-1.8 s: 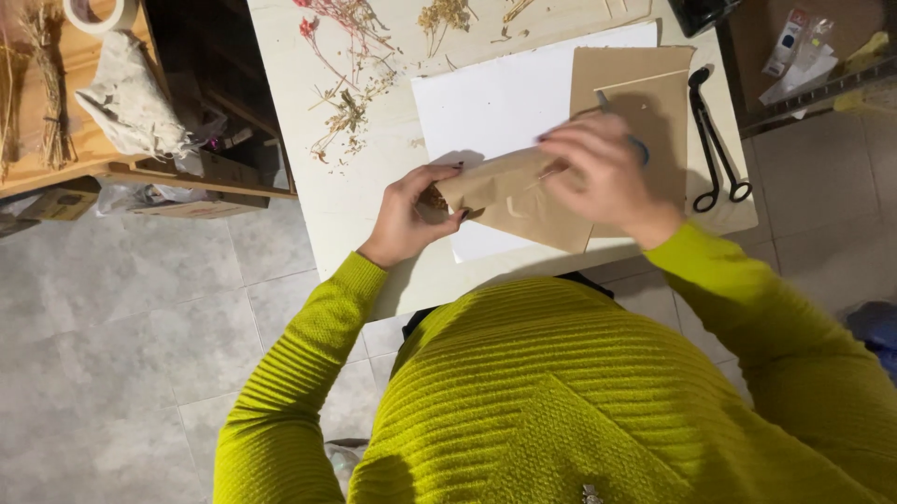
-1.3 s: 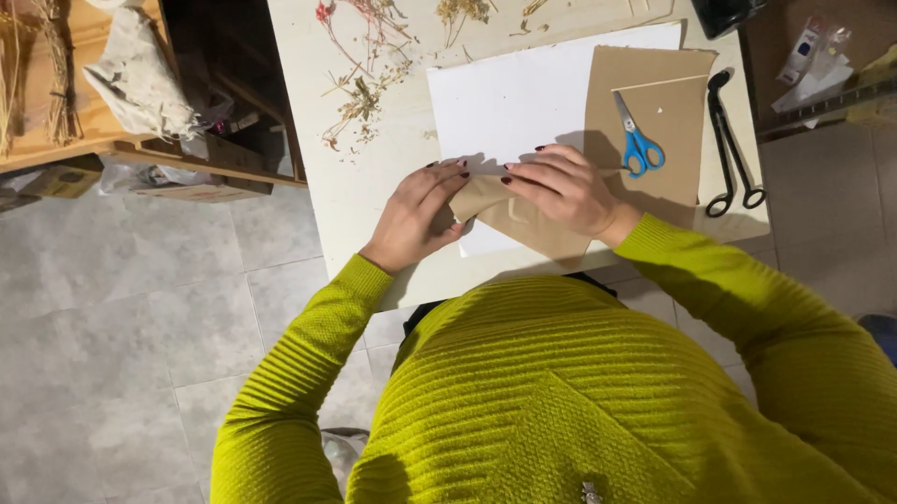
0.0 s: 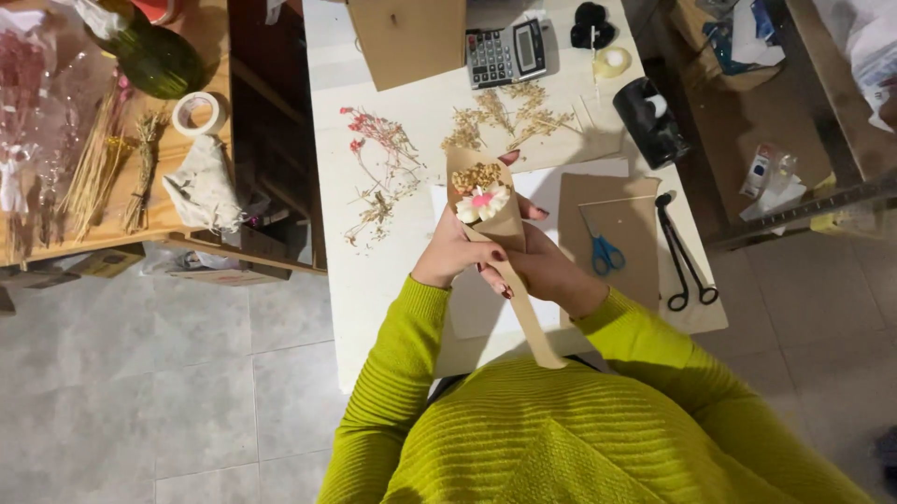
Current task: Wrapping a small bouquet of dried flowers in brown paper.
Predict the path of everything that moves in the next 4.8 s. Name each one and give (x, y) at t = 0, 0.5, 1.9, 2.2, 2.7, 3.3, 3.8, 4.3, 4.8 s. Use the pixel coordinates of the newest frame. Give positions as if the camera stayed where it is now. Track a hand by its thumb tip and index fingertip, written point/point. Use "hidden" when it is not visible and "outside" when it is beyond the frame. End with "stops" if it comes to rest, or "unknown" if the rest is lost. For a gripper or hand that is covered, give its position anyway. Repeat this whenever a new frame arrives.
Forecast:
dried flower bouquet in brown paper with a white and pink daisy: (491, 224) (477, 213) (471, 229) (467, 227) (472, 207) (484, 234) (487, 226) (471, 226) (461, 222)
left hand: (509, 252)/(516, 157) (476, 187)/(466, 157) (479, 239)/(463, 184) (479, 226)/(456, 181) (486, 200)/(462, 146) (485, 238)/(487, 177) (494, 241)/(489, 169) (474, 208)/(461, 164) (446, 209)/(447, 175)
right hand: (493, 250)/(475, 244) (563, 296)/(537, 261) (557, 236)/(532, 241) (554, 243)/(556, 258) (515, 274)/(528, 208) (539, 251)/(506, 212) (510, 249)/(512, 226) (541, 253)/(539, 228) (536, 252)/(513, 254)

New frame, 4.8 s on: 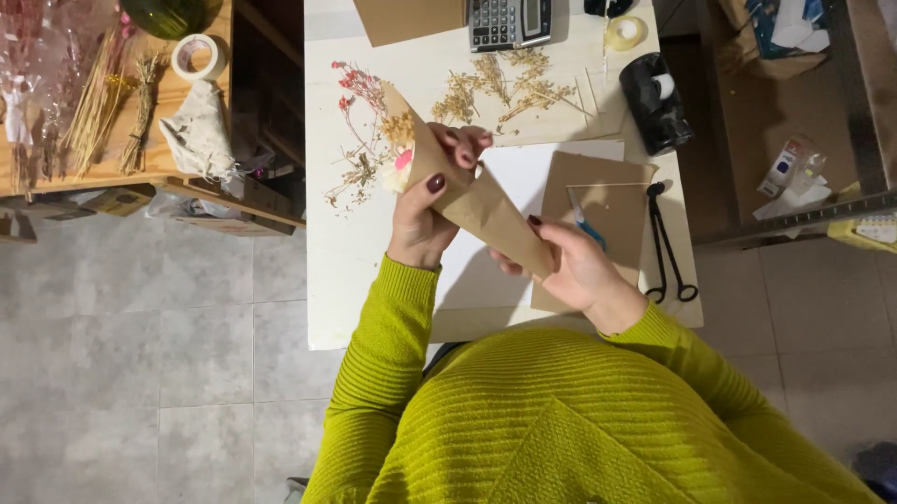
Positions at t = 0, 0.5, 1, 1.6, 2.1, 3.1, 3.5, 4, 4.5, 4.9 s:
dried flower bouquet in brown paper with a white and pink daisy: (462, 189) (462, 199) (463, 163) (457, 169) (459, 173) (405, 150) (400, 150) (589, 128) (640, 124) (639, 125)
left hand: (444, 173)/(449, 138) (451, 220)/(470, 176) (526, 196)/(480, 116) (508, 177)/(469, 118) (511, 195)/(481, 121) (443, 137)/(435, 126) (439, 142)/(427, 132) (605, 151)/(613, 139) (646, 156)/(650, 141) (644, 156)/(645, 137)
right hand: (540, 226)/(516, 227) (519, 257)/(506, 271) (548, 216)/(548, 219) (533, 224)/(532, 199) (511, 202)/(508, 191) (494, 259)/(513, 252) (503, 240)/(518, 237) (716, 116)/(710, 111) (669, 129)/(661, 131) (682, 145)/(670, 131)

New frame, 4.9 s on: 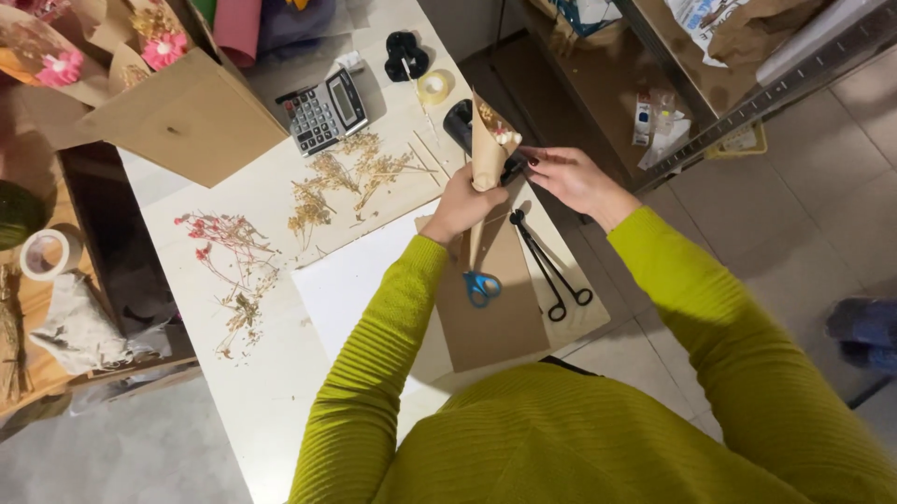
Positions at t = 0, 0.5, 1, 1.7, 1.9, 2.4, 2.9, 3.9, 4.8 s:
dried flower bouquet in brown paper with a white and pink daisy: (486, 168) (505, 170) (510, 172) (336, 220) (309, 250) (267, 273) (260, 281) stops
left hand: (502, 193)/(498, 173) (512, 203)/(513, 170) (516, 210)/(506, 180) (373, 192)/(369, 186) (344, 219)/(337, 219) (304, 239)/(307, 244) (301, 255)/(292, 256) (279, 250)/(286, 261) (282, 248)/(292, 259)
right hand: (532, 164)/(518, 155) (529, 175)/(519, 165) (525, 178)/(520, 165) (435, 287)/(446, 271) (410, 285)/(407, 269) (376, 297)/(361, 277) (376, 294)/(370, 238) (379, 294)/(381, 291) (373, 294)/(373, 292)

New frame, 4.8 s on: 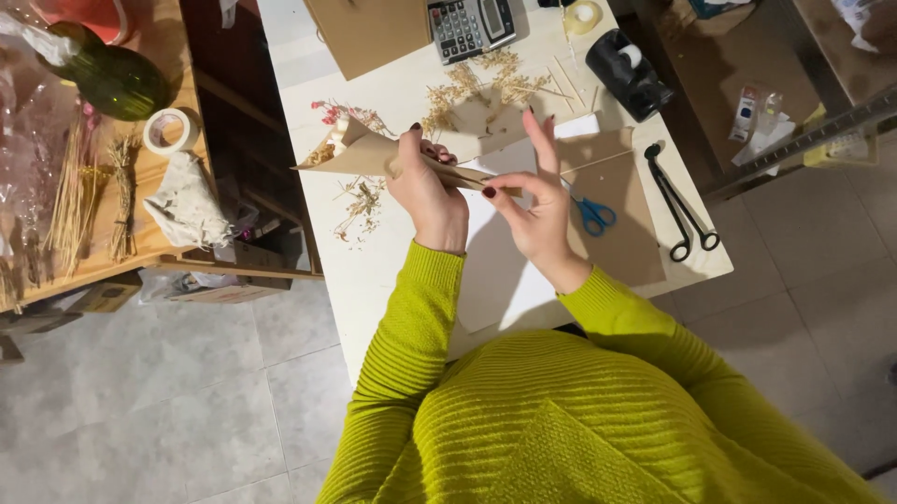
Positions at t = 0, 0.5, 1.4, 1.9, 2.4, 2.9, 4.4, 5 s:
dried flower bouquet in brown paper with a white and pink daisy: (390, 158) (395, 159) (393, 148) (392, 144) (446, 140) (441, 152) (498, 209) (511, 209)
left hand: (413, 129)/(416, 144) (422, 130)/(422, 142) (441, 143)/(424, 137) (445, 139)/(427, 130) (489, 146)/(474, 135) (488, 144)/(444, 127) (523, 244)/(514, 218) (537, 249)/(522, 217)
right hand: (487, 192)/(489, 189) (484, 184)/(498, 184) (502, 175)/(502, 170) (519, 190)/(516, 182) (490, 196)/(490, 188) (481, 223)/(499, 208) (495, 253)/(494, 162) (512, 260)/(485, 176)

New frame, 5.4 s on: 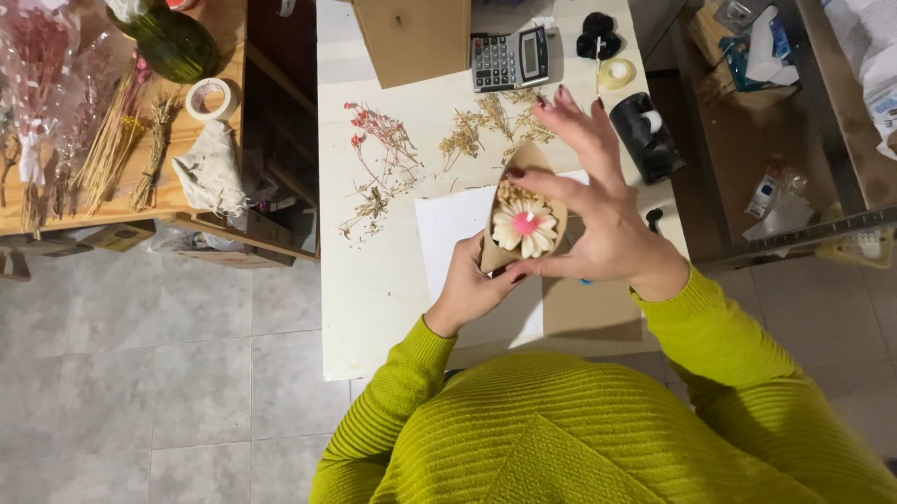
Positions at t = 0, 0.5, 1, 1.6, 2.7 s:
dried flower bouquet in brown paper with a white and pink daisy: (520, 224) (520, 209) (517, 178) outside outside
left hand: (530, 265)/(525, 232) (528, 260)/(528, 242) (526, 231)/(521, 209) (390, 15)/outside outside
right hand: (511, 272)/(514, 184) (494, 262)/(530, 115) (489, 220)/(533, 104) outside outside

